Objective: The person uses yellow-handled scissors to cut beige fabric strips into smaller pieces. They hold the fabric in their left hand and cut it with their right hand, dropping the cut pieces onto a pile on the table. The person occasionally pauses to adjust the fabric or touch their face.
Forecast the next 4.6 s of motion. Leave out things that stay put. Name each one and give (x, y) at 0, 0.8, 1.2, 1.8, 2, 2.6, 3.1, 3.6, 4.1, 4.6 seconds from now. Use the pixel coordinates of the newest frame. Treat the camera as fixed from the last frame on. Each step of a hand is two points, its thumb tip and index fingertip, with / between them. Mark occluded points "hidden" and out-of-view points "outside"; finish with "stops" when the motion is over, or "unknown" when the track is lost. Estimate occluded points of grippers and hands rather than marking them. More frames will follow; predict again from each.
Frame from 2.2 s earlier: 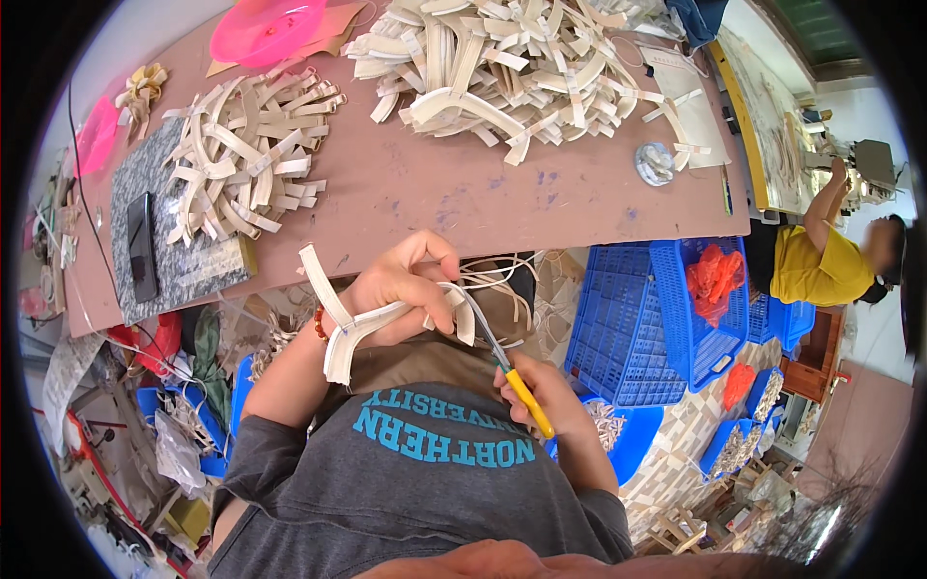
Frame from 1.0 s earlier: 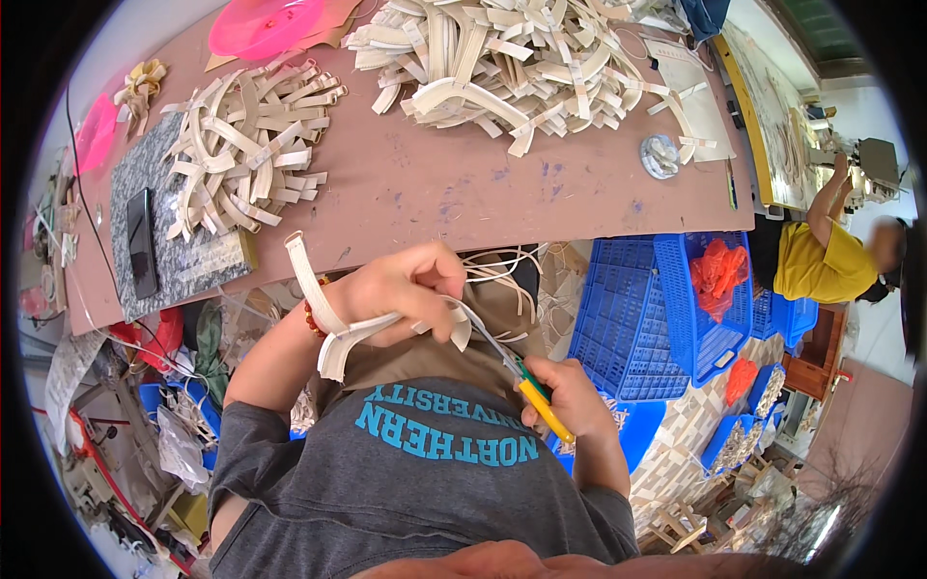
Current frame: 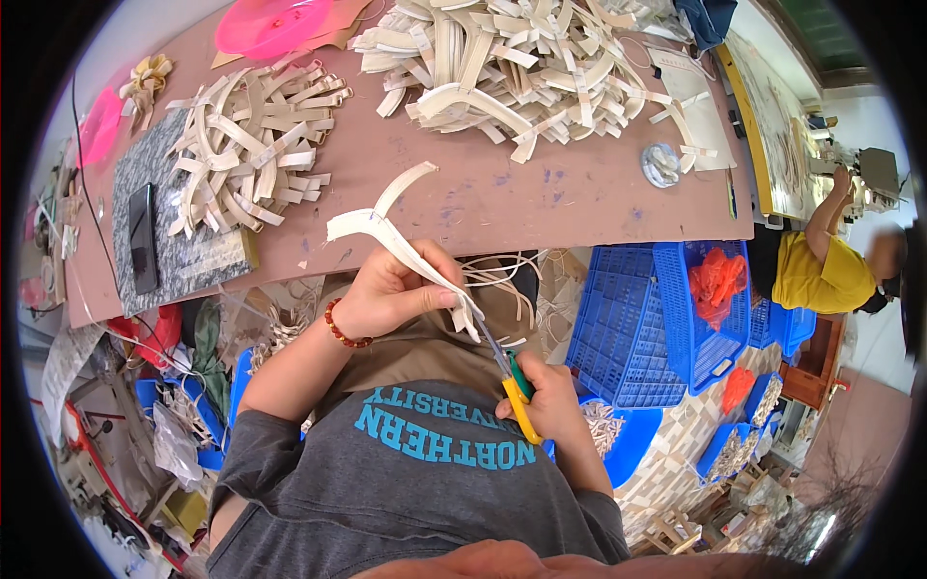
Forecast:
yellow and green handled scissors: (508, 375) (509, 349) (503, 357) (503, 361) (508, 363) (502, 362) (497, 357) stops
beige branched fabric strap: (416, 262) (453, 239) (450, 243) (448, 243) (451, 245) (447, 242) (449, 255) (446, 262) (448, 253) (452, 261)
left hand: (451, 302)/(455, 285) (453, 285)/(467, 294) (451, 292)/(458, 301) (453, 301)/(456, 309) (451, 306)/(452, 316) (448, 291)/(451, 302) (452, 308)/(453, 318) (450, 317)/(458, 326) (451, 278)/(451, 251) (460, 295)/(454, 258)
right hand: (485, 410)/(515, 378) (490, 383)/(524, 357) (491, 400)/(491, 380) (487, 403)/(493, 376) (492, 407)/(501, 382) (494, 398)/(491, 383) (498, 394)/(484, 376) (499, 400)/(484, 370) (475, 396)/(489, 362) (505, 403)/(472, 365)

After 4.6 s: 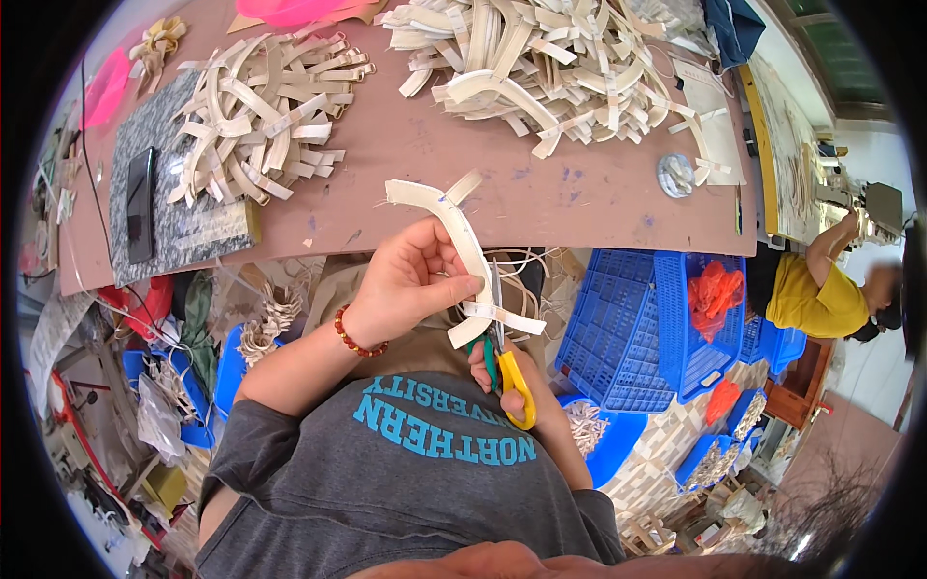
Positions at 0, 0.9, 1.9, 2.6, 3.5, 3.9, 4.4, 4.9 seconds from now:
beige branched fabric strap: (469, 252) (472, 254) (471, 266) (477, 283) (464, 297) (450, 311) (462, 297) (465, 298)
left hand: (475, 287)/(472, 249) (463, 265)/(465, 241) (461, 261)/(462, 236) (464, 262)/(466, 244) (453, 273)/(453, 268) (440, 286)/(441, 288) (463, 268)/(471, 239) (473, 268)/(464, 224)
right hand: (512, 401)/(475, 359) (488, 387)/(493, 368) (488, 383)/(485, 364) (499, 385)/(477, 375) (469, 395)/(486, 368) (477, 403)/(509, 368) (477, 394)/(504, 364) (522, 389)/(479, 361)

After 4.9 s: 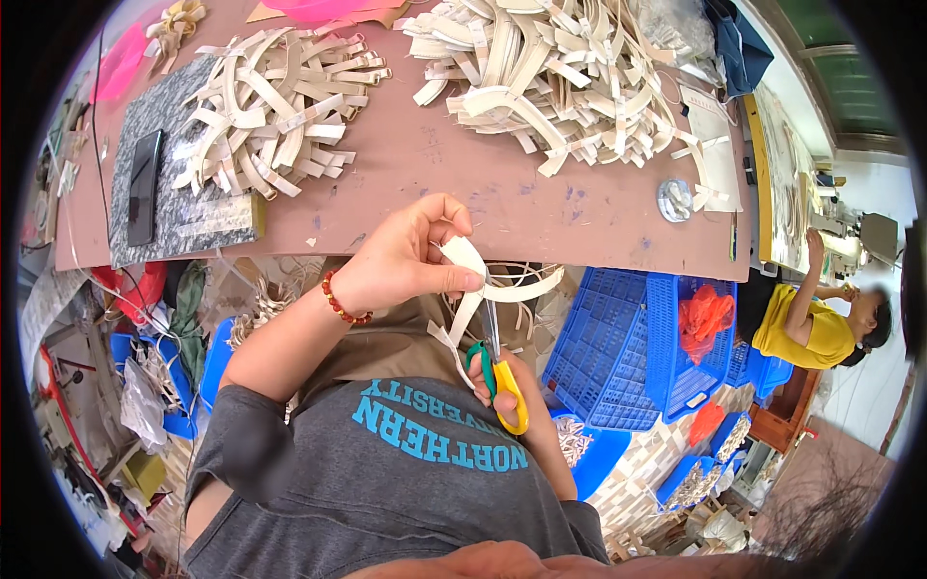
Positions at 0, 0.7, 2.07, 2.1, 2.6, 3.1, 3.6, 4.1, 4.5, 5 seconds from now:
yellow and green handled scissors: (495, 358) (499, 361) (526, 340) (527, 338) (530, 344) (513, 343) (514, 351) (516, 352) (519, 361) (519, 366)
beige branched fabric strap: (538, 117) (538, 117) (538, 117) (538, 117) (538, 131) (498, 217) (494, 225) (494, 226) (499, 235) (503, 246)
left hand: (476, 280)/(470, 236) (472, 288)/(464, 242) (301, 45)/(289, 10) (329, 43)/(315, 9) (560, 164)/(558, 163) (503, 244)/(508, 240) (498, 253)/(504, 247) (496, 257)/(504, 249) (497, 270)/(505, 264) (492, 291)/(500, 284)
right hand: (516, 400)/(473, 371) (498, 399)/(481, 382) (526, 368)/(504, 363) (523, 364)/(505, 361) (534, 374)/(502, 357) (522, 391)/(482, 348) (538, 402)/(482, 363) (536, 401)/(488, 375) (547, 407)/(489, 383) (550, 411)/(495, 390)

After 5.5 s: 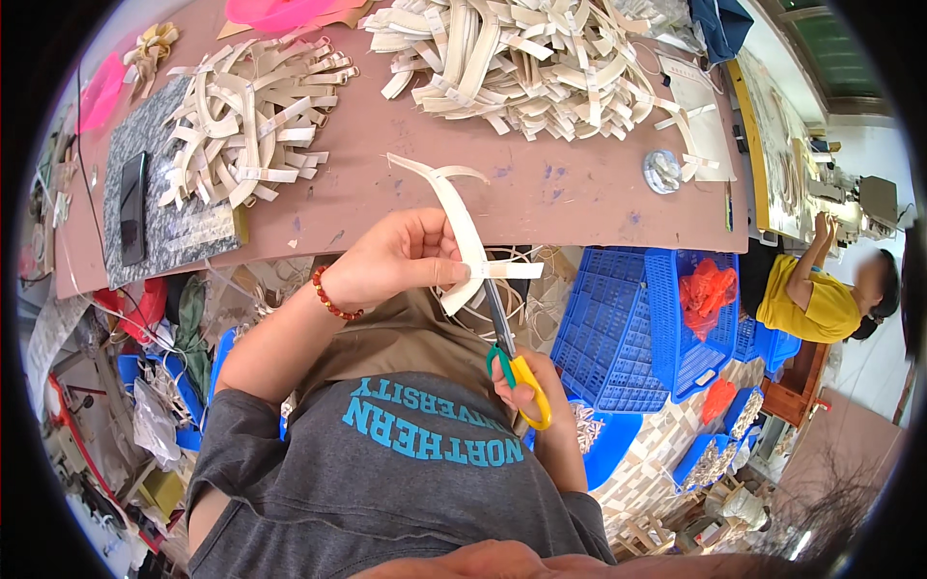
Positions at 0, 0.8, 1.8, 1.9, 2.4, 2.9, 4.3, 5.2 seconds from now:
yellow and green handled scissors: (508, 355) (498, 351) (490, 344) (490, 344) (495, 346) (495, 347) (491, 339) (490, 348)
beige branched fabric strap: (461, 221) (448, 225) (474, 250) (473, 250) (475, 255) (482, 270) (475, 278) (463, 293)
left hand: (464, 269)/(475, 253) (462, 277)/(475, 255) (467, 268)/(474, 244) (468, 270)/(475, 246) (461, 252)/(467, 225) (469, 264)/(479, 249) (461, 246)/(469, 228) (457, 253)/(472, 229)
right hand: (505, 386)/(498, 380) (501, 385)/(486, 381) (509, 386)/(466, 356) (513, 388)/(465, 359) (503, 383)/(472, 367) (513, 390)/(464, 346) (509, 382)/(466, 358) (478, 379)/(476, 376)

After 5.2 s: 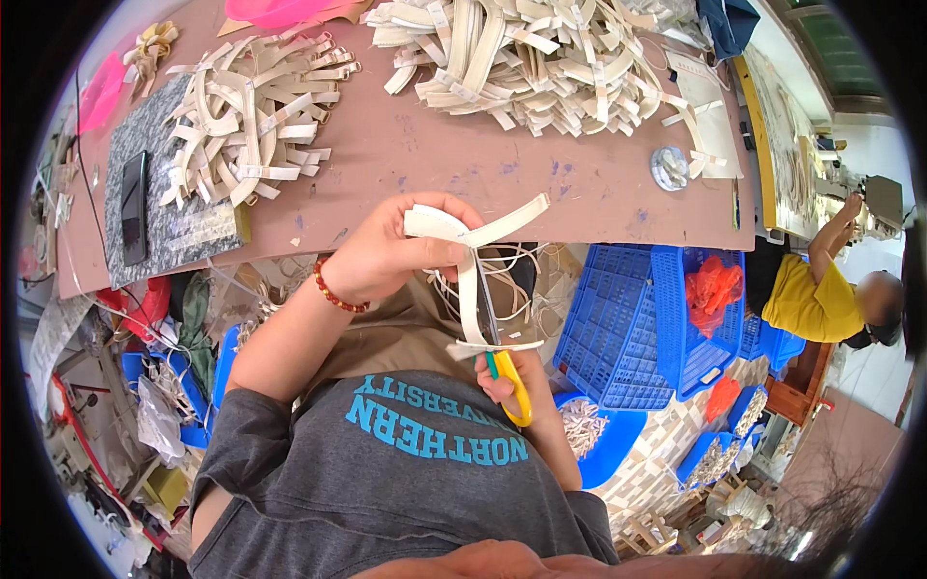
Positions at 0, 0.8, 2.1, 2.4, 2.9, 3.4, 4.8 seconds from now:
yellow and green handled scissors: (495, 347) (489, 356) (497, 347) (498, 341) (497, 344) (497, 355) (523, 311)
beige branched fabric strap: (468, 294) (450, 307) (456, 308) (459, 311) (458, 312) (435, 317) (374, 249)
left hand: (462, 252)/(478, 228) (442, 278)/(433, 286) (471, 267)/(470, 219) (475, 269)/(470, 221) (475, 275)/(472, 221) (463, 290)/(471, 232) (387, 166)/(401, 152)
right hand: (483, 379)/(481, 375) (461, 395)/(485, 356) (525, 389)/(469, 357) (518, 386)/(468, 359) (516, 392)/(474, 359) (504, 401)/(478, 376) (533, 346)/(494, 332)

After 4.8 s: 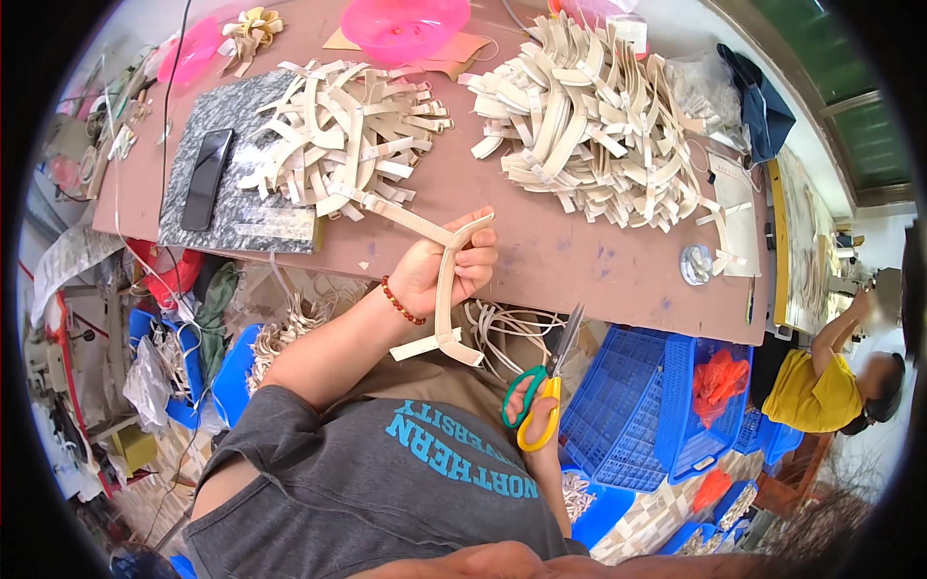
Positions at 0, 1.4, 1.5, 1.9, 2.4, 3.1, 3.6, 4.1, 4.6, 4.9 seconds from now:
yellow and green handled scissors: (550, 372) (533, 380) (536, 387) (528, 386) (532, 388) (537, 397) (537, 400) (533, 410) stops
beige branched fabric strap: (569, 136) (564, 187) (540, 230) (517, 249) (524, 262) (536, 274) (533, 279) (529, 284) (529, 292) (529, 293)
left hand: (471, 222)/(486, 213) (561, 237)/(557, 226) (553, 264)/(553, 261) (536, 284)/(537, 266) (541, 304)/(541, 279) (537, 318)/(544, 298) (534, 312)/(538, 309) (524, 326)/(530, 320) (523, 340)/(529, 332) (522, 339)/(528, 331)
right hand: (556, 403)/(520, 386) (522, 401)/(508, 390) (536, 418)/(508, 395) (536, 428)/(496, 392) (548, 433)/(499, 395) (554, 439)/(508, 414) (545, 437)/(512, 420) (527, 434)/(515, 431) (549, 443)/(508, 426) (543, 444)/(510, 422)

